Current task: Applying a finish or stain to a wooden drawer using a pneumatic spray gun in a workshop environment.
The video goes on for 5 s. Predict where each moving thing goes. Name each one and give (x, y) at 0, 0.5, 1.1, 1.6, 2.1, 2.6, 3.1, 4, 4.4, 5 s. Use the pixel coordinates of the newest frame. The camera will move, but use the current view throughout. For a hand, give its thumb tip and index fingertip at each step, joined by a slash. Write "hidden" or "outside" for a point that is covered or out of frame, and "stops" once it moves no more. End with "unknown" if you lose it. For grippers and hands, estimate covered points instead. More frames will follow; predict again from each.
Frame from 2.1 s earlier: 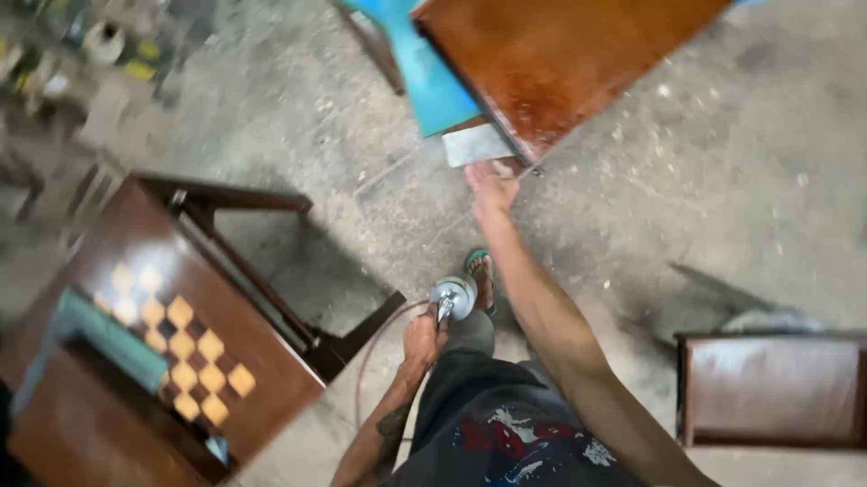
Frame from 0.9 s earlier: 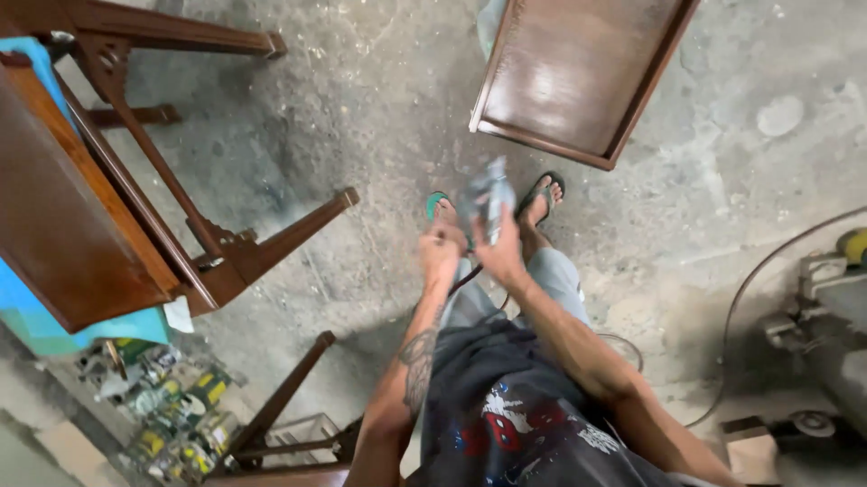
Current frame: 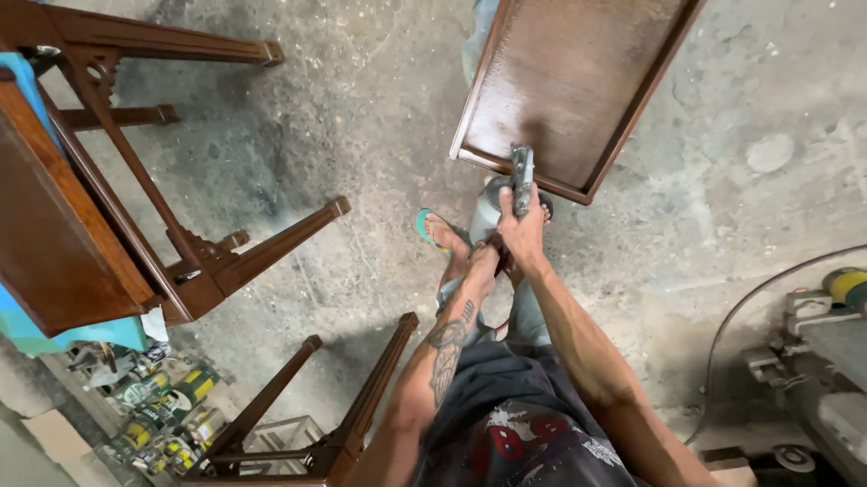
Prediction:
metal spray gun with cup: (509, 193) (512, 193) (526, 153) (512, 95) (534, 52) (524, 57) (596, 94) (573, 114) (524, 95) (569, 131)
dark red air hose: (501, 271) (496, 261) (494, 231) (476, 195) (453, 165) (463, 167) (477, 177) (468, 196) (451, 193) (465, 205)
left hand: (498, 236)/(504, 237) (514, 220)/(508, 232) (507, 194)/(496, 165) (500, 157)/(497, 156) (417, 205)/(415, 204) (422, 219)/(427, 223) (400, 226)/(404, 228) stops
right hand: (507, 190)/(513, 188) (509, 193)/(511, 195) (533, 147)/(528, 157) (523, 82)/(517, 101) (537, 29)/(533, 51) (521, 38)/(523, 55) (615, 67)/(613, 79) (587, 94)/(585, 106) (524, 78)/(523, 91) (584, 115)/(585, 126)

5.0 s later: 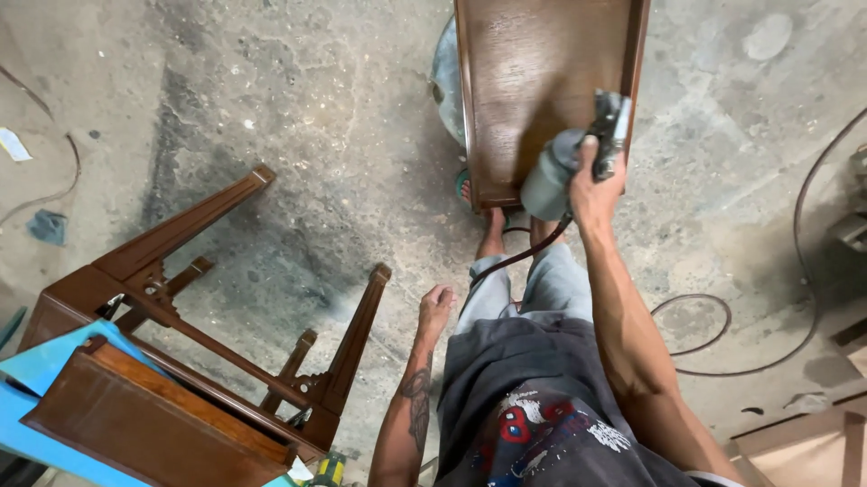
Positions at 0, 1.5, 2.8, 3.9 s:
metal spray gun with cup: (580, 154) (574, 146) (840, 24) outside
dark red air hose: (515, 260) (505, 247) (793, 172) outside
left hand: (451, 287)/(454, 285) (440, 285)/(443, 283) (753, 210)/(719, 216) outside
right hand: (589, 136)/(592, 142) (581, 122)/(586, 137) (850, 2)/(827, 41) outside

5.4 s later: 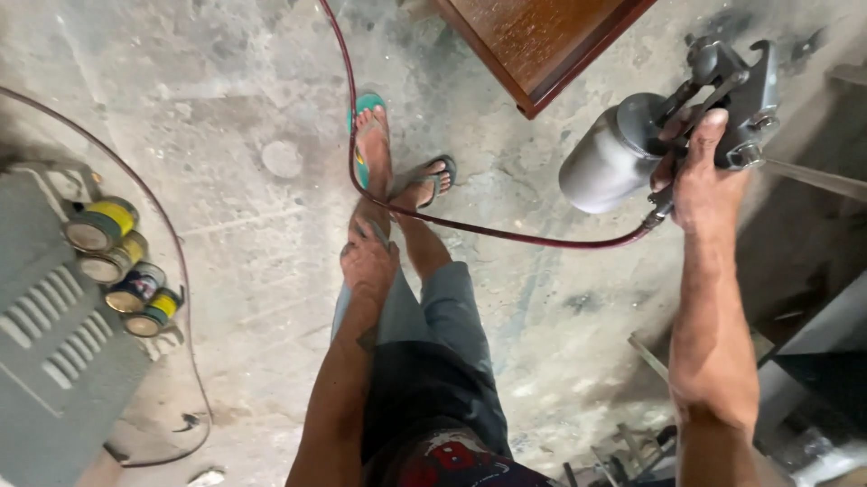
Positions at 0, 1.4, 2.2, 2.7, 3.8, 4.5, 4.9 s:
metal spray gun with cup: (671, 129) (648, 118) (664, 92) (731, 63) (651, 79) outside (614, 63)
dark red air hose: (467, 227) (510, 196) (582, 179) (582, 184) (569, 197) (557, 184) (561, 197)
left hand: (395, 243)/(355, 216) (448, 231)/(409, 216) (545, 229)/(493, 226) (539, 230)/(491, 226) (540, 225)/(491, 224) (537, 222)/(487, 222) (534, 222)/(486, 223)
right hand: (718, 115)/(666, 136) (659, 123)/(661, 140) (669, 88)/(657, 96) (749, 59)/(715, 84) (661, 79)/(643, 99) outside/(699, 11) (619, 63)/(599, 77)

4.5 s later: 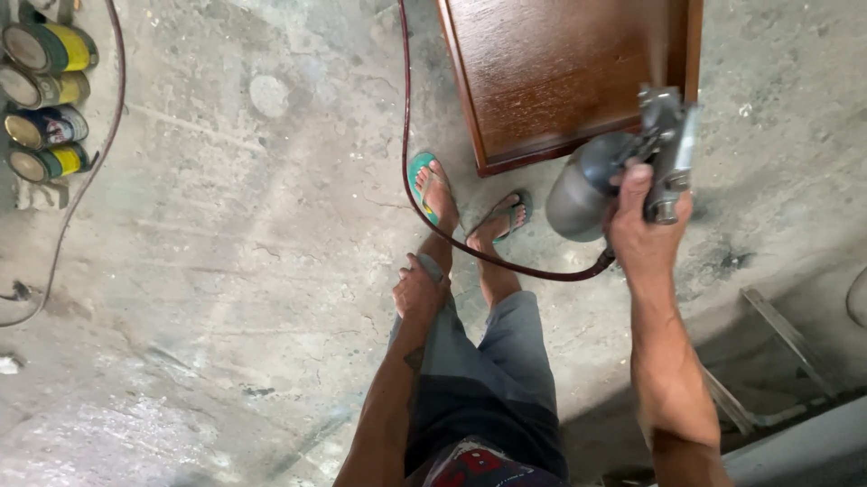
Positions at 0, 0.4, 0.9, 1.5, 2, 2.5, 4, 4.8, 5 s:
metal spray gun with cup: (630, 165) (534, 167) (623, 133) (588, 117) (557, 75) outside outside (679, 120) (709, 40)
dark red air hose: (454, 242) (444, 251) (440, 234) (427, 231) (417, 223) (458, 184) (593, 146) (605, 155) (640, 161)
left hand: (448, 278)/(408, 256) (445, 277)/(407, 255) (445, 274)/(406, 254) (442, 270)/(405, 248) (442, 255)/(405, 234) (456, 243)/(415, 232) (482, 239)/(437, 243) stops
right hand: (639, 166)/(618, 169) (532, 167)/(523, 173) (644, 119)/(628, 127) (601, 105)/(579, 116) (559, 66)/(550, 86) outside outside (664, 145)/(664, 131) (688, 57)/(717, 74)

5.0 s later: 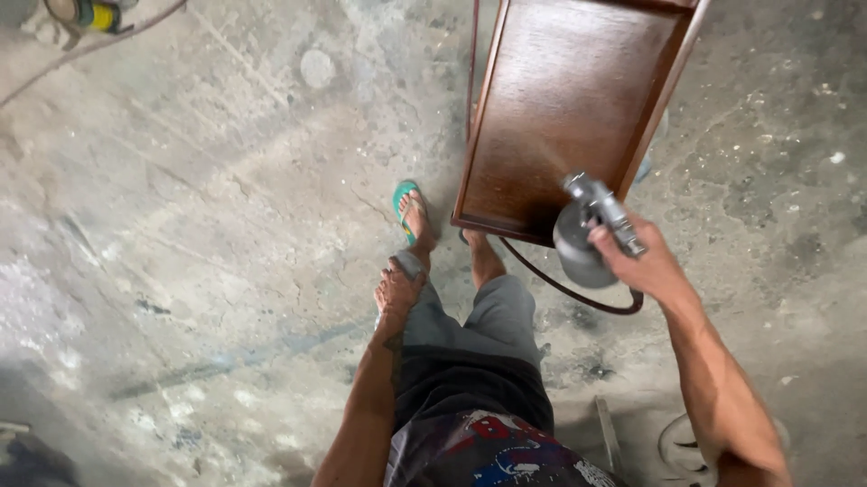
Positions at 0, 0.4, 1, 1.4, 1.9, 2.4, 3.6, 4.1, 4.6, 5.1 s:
metal spray gun with cup: (596, 231) (579, 232) (406, 208) (362, 135) (328, 39) outside (328, 148) (314, 123) (312, 167) (324, 145)
dark red air hose: (539, 275) (482, 271) (289, 183) (267, 30) outside outside (422, 9) (407, 16) (414, 29) (423, 26)
left hand: (425, 273)/(390, 259) (391, 267)/(357, 250) (284, 226)/(280, 215) (242, 119)/(244, 107) (164, 20)/outside outside outside outside outside outside
right hand: (582, 234)/(595, 250) (592, 225)/(561, 263) (428, 215)/(416, 205) (390, 144)/(366, 135) (313, 29)/(330, 47) outside (327, 161)/(323, 141) (310, 139)/(302, 118) (307, 171)/(300, 150) (320, 149)/(331, 147)

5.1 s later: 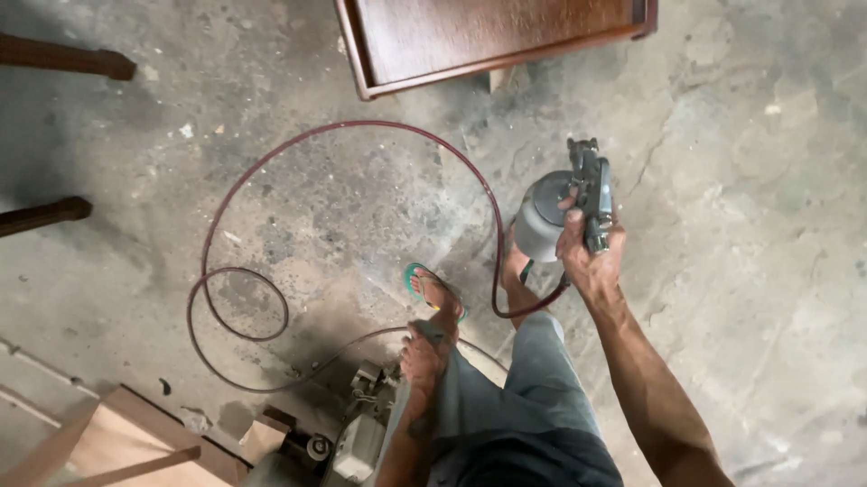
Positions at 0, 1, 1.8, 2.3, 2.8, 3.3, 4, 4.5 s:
metal spray gun with cup: (568, 203) (422, 91) (429, 93) (438, 80) (581, 24) (595, 3) (390, 44) (524, 69)
dark red air hose: (413, 130) (241, 73) (191, 70) (216, 56) (269, 28) (264, 6) (174, 22) (260, 18)
left hand: (450, 338)/(408, 323) (433, 272)/(405, 255) (423, 253)/(396, 235) (414, 254)/(399, 238) (417, 253)/(400, 236) (416, 252)/(398, 234) (405, 244)/(397, 230) (416, 230)/(399, 217)
right hand: (575, 204)/(568, 196) (409, 116)/(422, 111) (421, 106)/(428, 94) (430, 93)/(443, 85) (566, 34)/(560, 39) outside/(579, 18) (377, 62)/(397, 56) (500, 109)/(520, 93)

